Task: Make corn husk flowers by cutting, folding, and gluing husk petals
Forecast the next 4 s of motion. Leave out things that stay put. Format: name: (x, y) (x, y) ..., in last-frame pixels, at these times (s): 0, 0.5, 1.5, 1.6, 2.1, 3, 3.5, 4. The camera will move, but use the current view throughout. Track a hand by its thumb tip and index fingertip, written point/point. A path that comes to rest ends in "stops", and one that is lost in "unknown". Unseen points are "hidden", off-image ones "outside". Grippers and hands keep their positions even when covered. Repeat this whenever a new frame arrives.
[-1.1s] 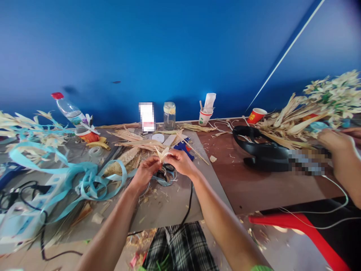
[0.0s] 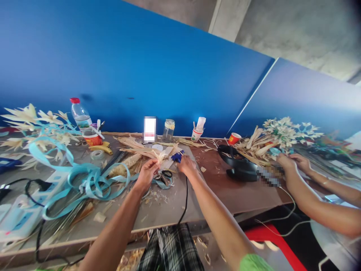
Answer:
blue hot glue gun: (178, 157) (190, 148) (190, 152) (188, 153) (181, 158) stops
left hand: (161, 163)/(159, 165) (157, 160)/(154, 162) (158, 159)/(154, 161) (157, 160)/(154, 161) stops
right hand: (178, 163)/(181, 158) (187, 151)/(187, 154) (189, 154)/(184, 152) (183, 158)/(179, 156) (173, 165)/(171, 165) (171, 167)/(173, 171) stops

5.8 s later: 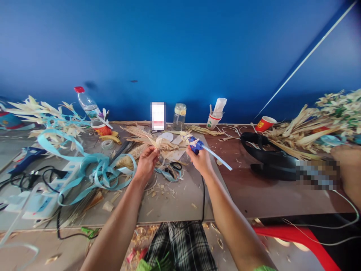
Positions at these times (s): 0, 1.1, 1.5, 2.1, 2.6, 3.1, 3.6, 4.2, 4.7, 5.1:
corn husk flower: (157, 145) (172, 152) (172, 152) (172, 152) (174, 157) (175, 158) (178, 155) (178, 158) (175, 157) (177, 159)
left hand: (159, 150)/(157, 151) (173, 157)/(172, 158) (173, 157)/(171, 159) (173, 158)/(173, 160) (173, 162)/(172, 166) (174, 163)/(173, 167) (177, 161)/(178, 158) (174, 163)/(176, 164) (173, 159)/(170, 155) (176, 164)/(173, 160)
right hand: (187, 150)/(187, 149) (174, 156)/(171, 156) (173, 158)/(171, 158) (173, 158)/(171, 158) (173, 163)/(173, 162) (173, 165)/(173, 162) (173, 159)/(174, 160) (174, 165)/(172, 152) (182, 154)/(179, 163) (180, 155)/(179, 158)

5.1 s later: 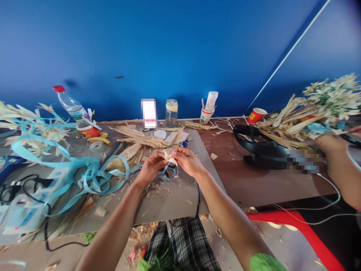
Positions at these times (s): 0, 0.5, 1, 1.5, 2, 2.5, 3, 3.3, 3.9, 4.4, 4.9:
left hand: (169, 162)/(166, 158) (170, 163)/(167, 159) (171, 166)/(171, 162) (172, 167)/(172, 164) (170, 164)/(168, 163) (168, 162)/(166, 161) (170, 163)/(167, 162) (170, 164)/(168, 164) (169, 160)/(171, 158) (166, 159)/(164, 158) (168, 160)/(168, 159)
right hand: (172, 153)/(172, 156) (173, 154)/(173, 156) (173, 154)/(172, 156) (172, 156)/(173, 159) (182, 146)/(173, 151) (164, 161)/(167, 158) (165, 163)/(167, 159) (166, 163)/(167, 160) (166, 160)/(169, 156) (168, 159)/(168, 155) (178, 147)/(174, 149)

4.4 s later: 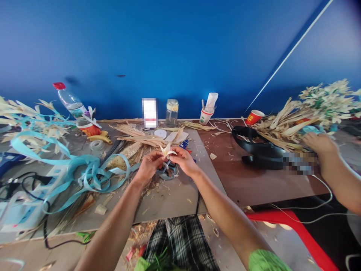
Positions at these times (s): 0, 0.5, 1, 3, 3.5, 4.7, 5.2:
corn husk flower: (167, 151) (172, 156) (171, 155) (153, 144) stops
black-handled scissors: (168, 168) (168, 168) (168, 168) (168, 168) (168, 168) (168, 163) (172, 154)
left hand: (168, 157)/(165, 157) (169, 159)/(169, 158) (169, 159)/(168, 155) (155, 150)/(151, 147) stops
right hand: (169, 158)/(169, 154) (179, 146)/(175, 148) (175, 150)/(175, 153) unknown

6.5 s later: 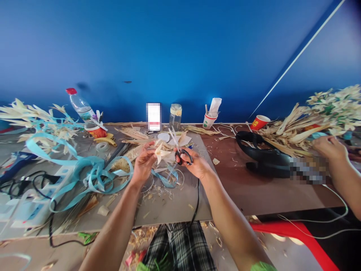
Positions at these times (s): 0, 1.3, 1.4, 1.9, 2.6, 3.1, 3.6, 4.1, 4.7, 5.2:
black-handled scissors: (178, 149) (182, 163) (182, 163) (182, 163) (182, 162) (182, 163) (182, 163) (181, 152) (170, 154) (167, 156)
right hand: (180, 156)/(173, 151) (186, 170)/(179, 167) (186, 170)/(179, 167) (185, 169)/(179, 166) (185, 170)/(178, 165) (186, 170)/(179, 167) (185, 168)/(180, 166) (181, 158)/(178, 154) (173, 162)/(172, 155) (172, 163)/(169, 156)

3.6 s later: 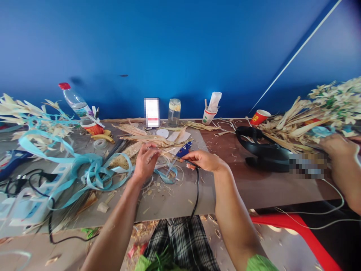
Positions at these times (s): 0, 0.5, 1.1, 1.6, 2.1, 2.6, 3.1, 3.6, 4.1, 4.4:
corn husk flower: (162, 152) (160, 148) (153, 144) (154, 143) (152, 144) (153, 145) (157, 145) (158, 148) stops
black-handled scissors: (182, 159) (180, 147) (169, 150) (166, 153) (154, 159) (155, 162) (154, 168) stops
left hand: (158, 153)/(161, 152) (157, 151)/(156, 149) (156, 150)/(153, 148) (152, 150)/(151, 148) (152, 151)/(148, 148) (154, 151)/(150, 149) (157, 152)/(154, 150) (157, 152)/(155, 153) stops
right hand: (184, 164)/(179, 162) (180, 154)/(177, 150) (172, 158)/(172, 151) (171, 159)/(168, 152) (159, 159)/(160, 159) (160, 156)/(158, 156) (156, 152)/(155, 151) (160, 152)/(157, 154) (160, 153)/(159, 157) (162, 152)/(160, 156)

